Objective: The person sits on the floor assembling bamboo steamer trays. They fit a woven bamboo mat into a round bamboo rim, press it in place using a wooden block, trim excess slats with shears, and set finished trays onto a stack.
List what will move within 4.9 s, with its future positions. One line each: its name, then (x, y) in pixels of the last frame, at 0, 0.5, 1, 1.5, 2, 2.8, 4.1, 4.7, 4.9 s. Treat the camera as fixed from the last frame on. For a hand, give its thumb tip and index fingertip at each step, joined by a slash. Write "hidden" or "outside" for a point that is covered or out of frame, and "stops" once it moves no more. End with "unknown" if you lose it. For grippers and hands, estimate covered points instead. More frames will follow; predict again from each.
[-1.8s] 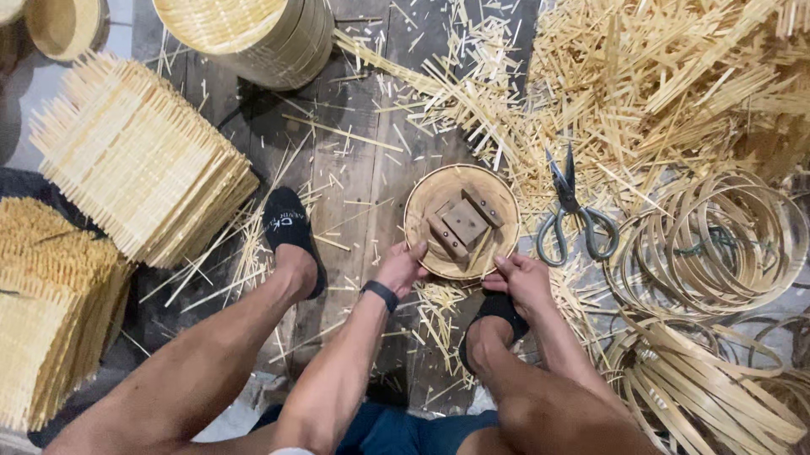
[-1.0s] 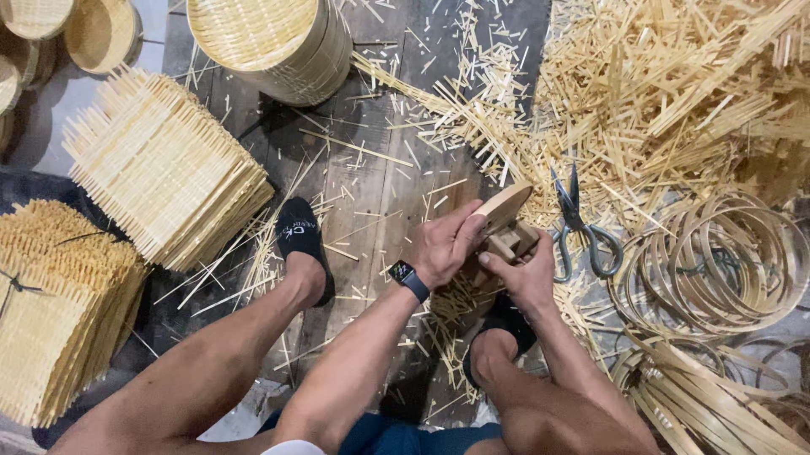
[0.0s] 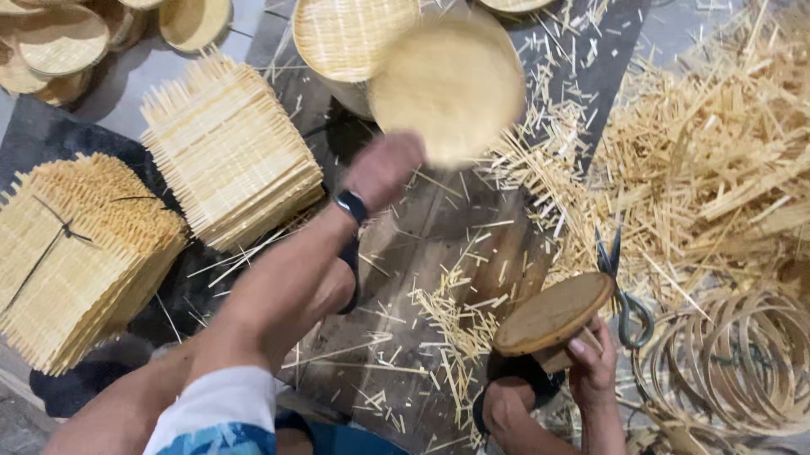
round woven bamboo tray: (447, 88) (355, 19) stops
round wooden press block: (554, 316) (546, 320) (495, 263) (487, 257) (487, 257) (487, 257) hidden hidden hidden
woven bamboo mat: (225, 142) (225, 142) (225, 142) (226, 135) (249, 149) (342, 91) (494, 275) stops
round bamboo rim: hidden hidden hidden hidden hidden hidden hidden (735, 399) (633, 439)
left hand: (399, 171)/(416, 158) (354, 93)/(361, 82) (456, 234)/(457, 221) (259, 198)/(248, 188) (302, 224)/(289, 194) (343, 212)/(341, 185) (390, 228)/(371, 205) (588, 286)/(595, 255) (588, 304)/(595, 305)
right hand: (579, 345)/(582, 310) (574, 344)/(573, 314) (556, 282)/(529, 276) (531, 315)/(524, 314) (536, 305)/(527, 310) (575, 299)/(544, 293) outside (808, 353)/(800, 347) (638, 341)/(657, 332)

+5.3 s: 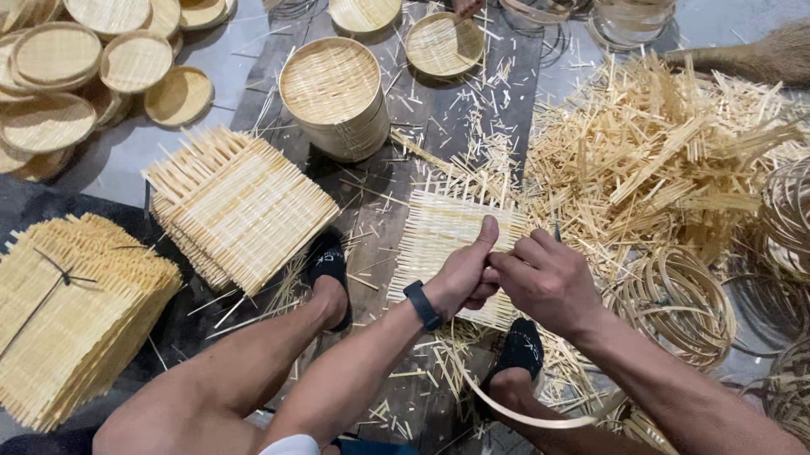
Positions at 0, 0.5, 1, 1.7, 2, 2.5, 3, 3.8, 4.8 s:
woven bamboo mat: (453, 253) (453, 253) (453, 253) (453, 253) (453, 253) (453, 253) (453, 253) (472, 249) (465, 252)
round bamboo rim: (538, 348) (504, 266) (478, 270) (479, 248) (466, 255) (456, 267) (456, 268) (465, 265) (458, 270)
left hand: (484, 217)/(483, 272) (457, 211)/(475, 210) (434, 196)/(418, 217) (403, 210)/(407, 237) (411, 237)/(409, 229) (406, 257)/(403, 257) (412, 258)/(407, 252) (472, 227)/(472, 221) (461, 216)/(455, 217)
right hand: (496, 271)/(498, 262) (553, 199)/(553, 197) (542, 231)/(556, 259) (567, 233)/(547, 250) (515, 256)/(519, 248) (503, 272)/(510, 266) (506, 271)/(511, 266) (424, 320)/(435, 277) (475, 202)/(468, 213)

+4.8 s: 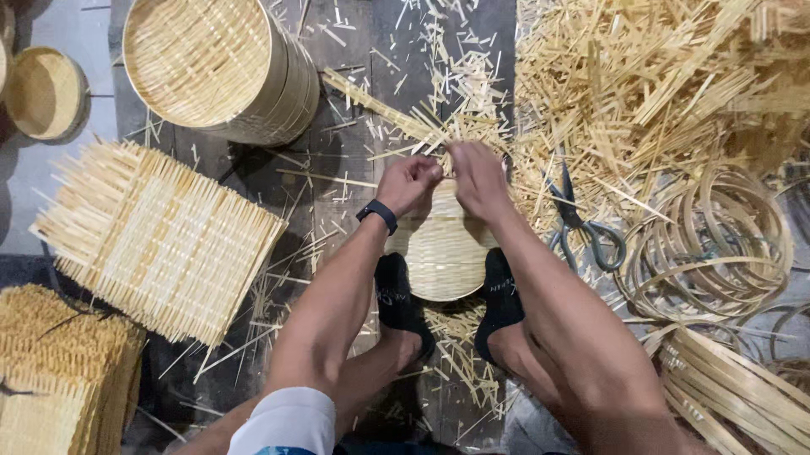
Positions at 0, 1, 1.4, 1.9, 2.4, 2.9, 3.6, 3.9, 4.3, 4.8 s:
round wooden press block: hidden (446, 210) (437, 230) (434, 234) (448, 236) (454, 239) (455, 243) (452, 239) (453, 242) (457, 252)
woven bamboo mat: (445, 238) (444, 218) (434, 235) (430, 236) (444, 238) (450, 242) (449, 243) (446, 239) (448, 242) (454, 249)
round bamboo rim: (445, 240) (444, 220) (434, 236) (430, 237) (444, 239) (450, 243) (449, 244) (446, 239) (448, 242) (455, 250)
metal shears: (576, 222) (576, 222) (567, 228) (637, 192) (571, 233) (523, 233) (511, 218) (521, 216) (525, 216) (511, 215)
left hand: (438, 169)/(431, 168) (440, 255)/(438, 252) (456, 264)/(420, 212) (461, 262)/(431, 210) (473, 256)/(433, 196) (475, 267)/(454, 205) (455, 275)/(472, 214) (474, 265)/(449, 204) (452, 272)/(467, 215) (439, 278)/(481, 235)
right hand: (450, 153)/(445, 164) (595, 259)/(607, 256) (563, 267)/(579, 250) (612, 194)/(617, 196) (549, 256)/(559, 271) (531, 256)/(556, 241) (528, 236)/(553, 221) stops

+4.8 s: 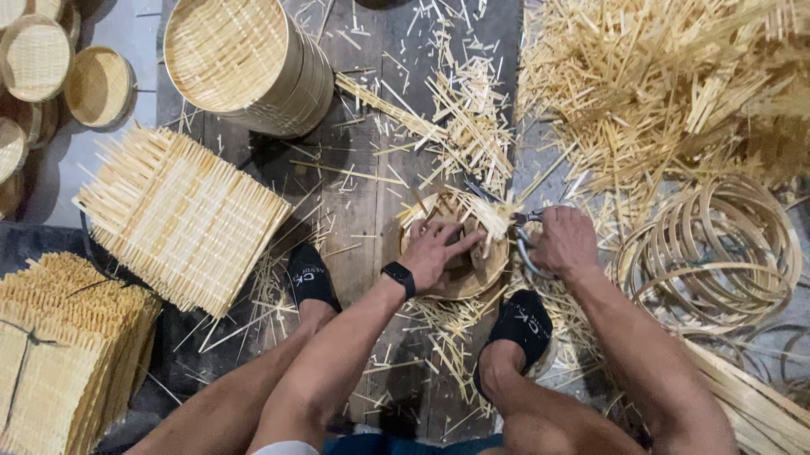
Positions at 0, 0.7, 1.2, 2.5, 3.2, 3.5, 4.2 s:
woven bamboo mat: (454, 248) (451, 244) (451, 248) (449, 245) (446, 248) (451, 246) (466, 263)
round bamboo rim: (454, 248) (451, 244) (451, 248) (449, 245) (446, 248) (451, 246) (466, 263)
metal shears: (514, 219) (512, 214) (508, 219) (519, 219) (511, 221) (591, 193) (555, 209)
left hand: (438, 276)/(481, 235) (459, 284)/(469, 238) (436, 292)/(469, 258) (481, 270)/(463, 212) (458, 289)/(481, 239) (455, 199)/(440, 174) (485, 207)/(473, 204)
right hand: (536, 245)/(559, 227) (544, 238)/(561, 225) (540, 242)/(556, 225) (535, 245)/(558, 221) (541, 240)/(553, 233) (566, 224)/(612, 219) (507, 240)/(510, 245)

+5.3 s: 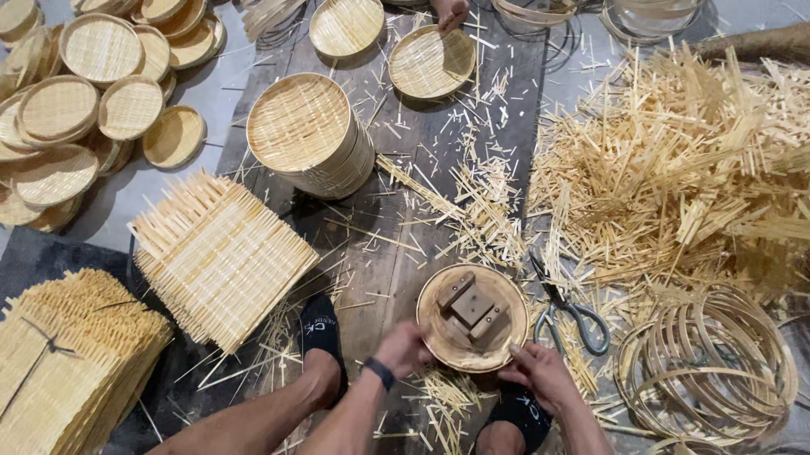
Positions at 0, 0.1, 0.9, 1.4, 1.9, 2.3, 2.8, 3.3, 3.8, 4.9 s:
round wooden press block: (472, 313) (471, 316) (500, 318) (500, 325) (509, 361) (497, 367) (496, 368) (486, 315) (511, 333) (472, 308)
woven bamboo mat: (472, 318) (472, 320) (486, 295) (479, 298) (429, 287) (405, 170) (298, 113) (286, 116) stops
round bamboo rim: (472, 318) (472, 320) (486, 295) (479, 298) (429, 287) (405, 170) (298, 113) (286, 116) stops
left hand: (431, 322)/(439, 319) (438, 337)/(444, 332) (475, 310)/(472, 292) (447, 275)/(451, 270) (477, 329)/(464, 295) (383, 232)/(397, 224) (316, 174)/(323, 166) (437, 290)/(430, 277) (340, 404)/(337, 386) (337, 406)/(340, 368)
right hand: (517, 341)/(506, 346) (512, 347)/(505, 351) (474, 337)/(487, 311) (489, 338)/(498, 327) (532, 386)/(524, 358) (524, 390)/(517, 365) (527, 394)/(520, 361) (501, 339)/(496, 324) (585, 363)/(557, 344) (502, 341)/(497, 333)

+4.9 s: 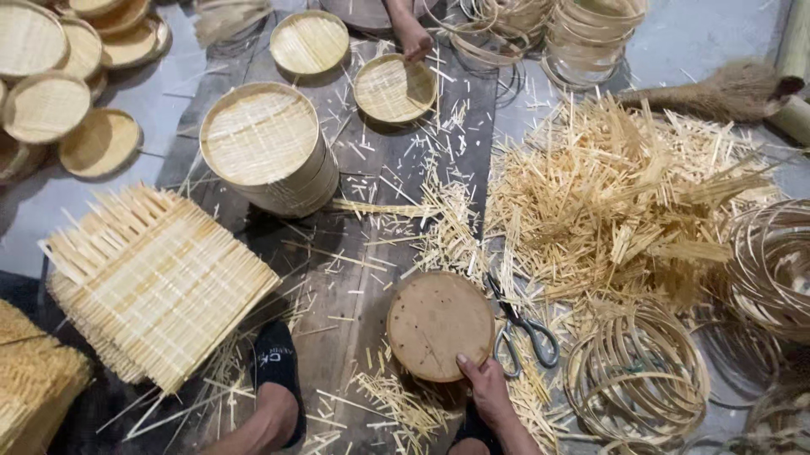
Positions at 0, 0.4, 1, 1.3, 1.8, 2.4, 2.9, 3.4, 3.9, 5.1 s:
woven bamboo mat: (162, 284) (162, 284) (170, 264) (168, 269) (167, 270) (153, 249) (348, 194) (431, 320) (430, 316) (437, 307)
left hand: (297, 438)/(298, 397) (318, 296)/(289, 236) (227, 327)/(203, 293) (214, 319)/(198, 287) (195, 299)/(188, 276) (157, 297)/(147, 274) (336, 302)/(346, 285) (381, 311)/(361, 297) (387, 304)/(370, 289) (420, 348)/(448, 312)
right hand: (462, 358)/(456, 350) (458, 351)/(452, 356) (472, 353)/(463, 360) (474, 355)/(465, 362) (476, 356)/(466, 358) (477, 354)/(465, 356) (520, 330)/(502, 327) (481, 330)/(483, 326) (486, 321)/(493, 314) (680, 427)/(697, 420)

